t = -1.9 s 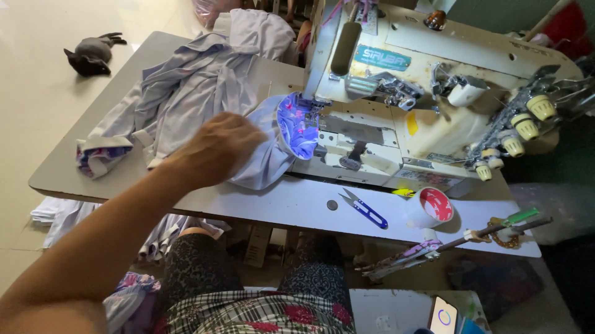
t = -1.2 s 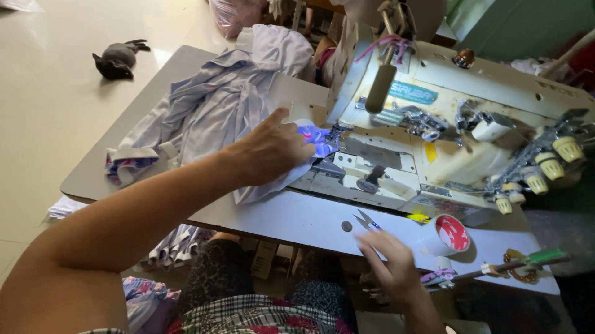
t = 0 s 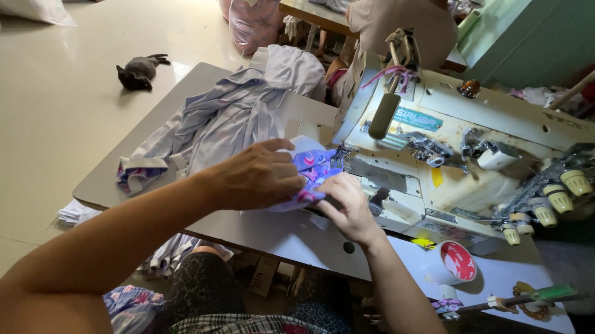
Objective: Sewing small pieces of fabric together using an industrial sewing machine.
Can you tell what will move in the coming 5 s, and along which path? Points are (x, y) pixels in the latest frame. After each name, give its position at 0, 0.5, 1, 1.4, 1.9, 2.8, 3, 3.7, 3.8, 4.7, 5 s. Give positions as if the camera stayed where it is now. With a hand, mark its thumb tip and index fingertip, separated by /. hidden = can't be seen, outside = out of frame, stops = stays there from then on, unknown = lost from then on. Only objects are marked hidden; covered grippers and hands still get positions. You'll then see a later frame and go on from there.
light gray pants with purple patterned waistband: (302, 158) (286, 150) (287, 155) (282, 149) (278, 136) (292, 143) (290, 149) (286, 148) (284, 148) (274, 153) (270, 152)
left hand: (305, 191)/(301, 187) (319, 217)/(326, 192) (320, 221)/(332, 190) (320, 210)/(334, 188) (326, 174)/(330, 172) (298, 178)/(296, 174) (296, 200)/(302, 193) (327, 190)/(331, 183) (332, 185)/(333, 186) (327, 172)/(325, 164) (327, 146)/(329, 140)
right hand: (317, 199)/(317, 194) (326, 224)/(330, 217) (329, 224)/(336, 220) (322, 214)/(328, 207) (327, 187)/(328, 184) (317, 184)/(316, 171) (317, 191)/(317, 180) (324, 220)/(329, 215) (326, 218)/(328, 213) (332, 212)/(335, 210) (329, 200)/(334, 198)

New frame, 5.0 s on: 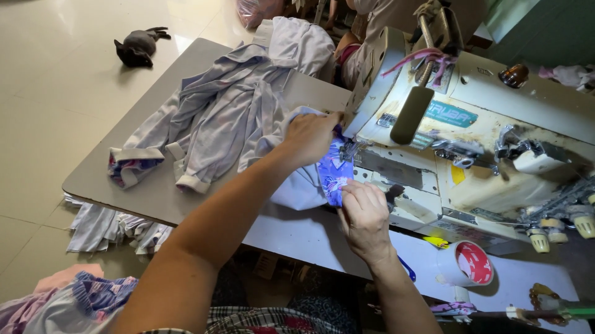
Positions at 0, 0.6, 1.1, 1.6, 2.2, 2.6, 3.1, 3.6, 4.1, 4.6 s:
light gray pants with purple patterned waistband: (270, 144) (270, 140) (269, 137) (287, 165) (295, 143) (286, 158) (300, 145) (297, 151) (289, 126) (288, 119)
left hand: (333, 138)/(335, 130) (334, 126)/(343, 118) (341, 118)/(347, 104) (329, 121)/(332, 113) (280, 191)/(285, 190) (307, 232)/(309, 230) (333, 221)/(322, 200) (320, 233)/(341, 197) (330, 180)/(334, 173) (332, 187)/(322, 167)
right hand: (334, 200)/(339, 197) (333, 199)/(335, 195) (333, 191)/(335, 186) (332, 188)/(338, 178) (312, 196)/(311, 177) (313, 231)/(315, 222) (324, 244)/(335, 236) (335, 249)/(339, 245) (331, 204)/(335, 204) (336, 192)/(339, 188)

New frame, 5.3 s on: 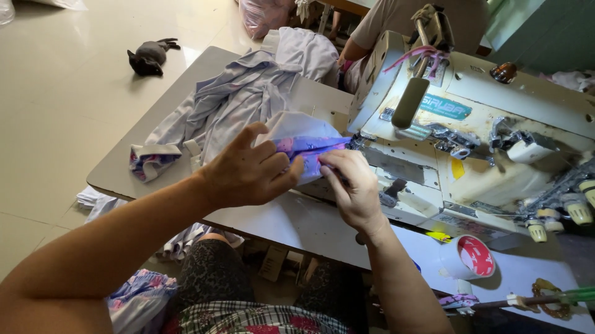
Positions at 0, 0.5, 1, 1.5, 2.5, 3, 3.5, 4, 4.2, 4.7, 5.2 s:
light gray pants with purple patterned waistband: (293, 132) (307, 141) (303, 136) (303, 142) (305, 156) (296, 158) (291, 144) (292, 146) (292, 143) (289, 148) (291, 135)
left hand: (294, 163)/(295, 165) (332, 199)/(327, 200) (334, 219)/(337, 178) (326, 220)/(344, 187) (319, 146)/(301, 142) (337, 255)/(313, 242) (336, 181)/(343, 178) (340, 168)/(336, 176) (336, 179)/(337, 180) (340, 176)/(333, 175) (341, 158)/(338, 150)
right hand: (324, 166)/(319, 156) (325, 212)/(329, 204) (336, 221)/(347, 216) (339, 217)/(343, 213) (336, 178)/(344, 170) (334, 203)/(332, 197) (339, 213)/(335, 209) (338, 206)/(334, 199) (340, 212)/(334, 206) (338, 218)/(341, 212) (341, 195)/(345, 191)

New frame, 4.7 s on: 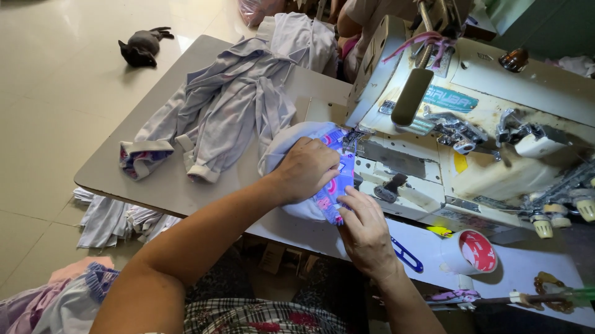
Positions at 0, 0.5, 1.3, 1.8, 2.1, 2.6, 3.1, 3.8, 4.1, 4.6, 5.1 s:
light gray pants with purple patterned waistband: (284, 143) (286, 129) (279, 120) (292, 145) (298, 158) (294, 139) (295, 167) (279, 136) (283, 136) (286, 145) (283, 145)
blue thread snips: (404, 254) (404, 254) (404, 254) (404, 254) (404, 254) (404, 254) (404, 254) (404, 254) (404, 254) (404, 254) (380, 237)
left hand: (337, 171)/(330, 170) (339, 152)/(336, 143) (336, 132)/(332, 126) (324, 217)/(307, 214) (347, 250)/(328, 243) (332, 210)/(344, 180) (340, 159)/(335, 163) (330, 174)/(322, 170) (325, 168)/(324, 165) (349, 175)/(346, 174) (341, 151)/(339, 161)
right hand: (334, 216)/(338, 209) (338, 191)/(342, 187) (342, 174)/(342, 167) (340, 179)/(339, 169) (320, 245)/(334, 218) (335, 224)/(339, 217) (338, 186)/(340, 180) (324, 220)/(328, 217) (326, 221)/(328, 219) (328, 219)/(329, 216) (372, 240)/(375, 223)

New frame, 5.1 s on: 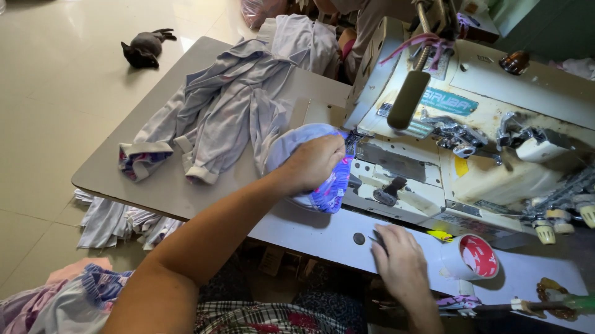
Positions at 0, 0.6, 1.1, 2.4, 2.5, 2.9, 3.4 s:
light gray pants with purple patterned waistband: (283, 147) (278, 148) (264, 146) (269, 127) (266, 126) (271, 126) (271, 123)
blue thread snips: (379, 240) (367, 186) (362, 191) (351, 192) (350, 191) (353, 195) (354, 190)
left hand: (340, 153)/(338, 163) (342, 151)/(337, 151) (327, 128)/(323, 138) (330, 141)/(321, 143) (329, 140)/(320, 143) (333, 140)/(328, 133) (331, 138)/(327, 131)
right hand: (372, 243)/(375, 225) (357, 189)/(370, 175) (347, 188)/(359, 169) (333, 192)/(331, 198) (333, 188)/(333, 195) (337, 191)/(339, 194) (337, 188)/(339, 182)

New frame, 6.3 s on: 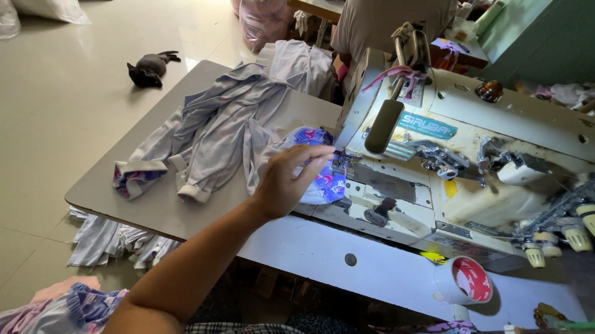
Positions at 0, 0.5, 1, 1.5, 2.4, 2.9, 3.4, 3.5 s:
light gray pants with purple patterned waistband: (268, 150) (268, 150) (268, 150) (259, 158) (245, 151) (242, 153) stops
blue thread snips: hidden hidden hidden (341, 206) (352, 216) (325, 180) stops
left hand: (323, 159)/(337, 153) (350, 153)/(360, 128) (350, 176)/(364, 178) (324, 153)/(329, 153) (308, 196)/(311, 173) (308, 168)/(303, 164) (305, 168)/(301, 164) (303, 168)/(299, 163)

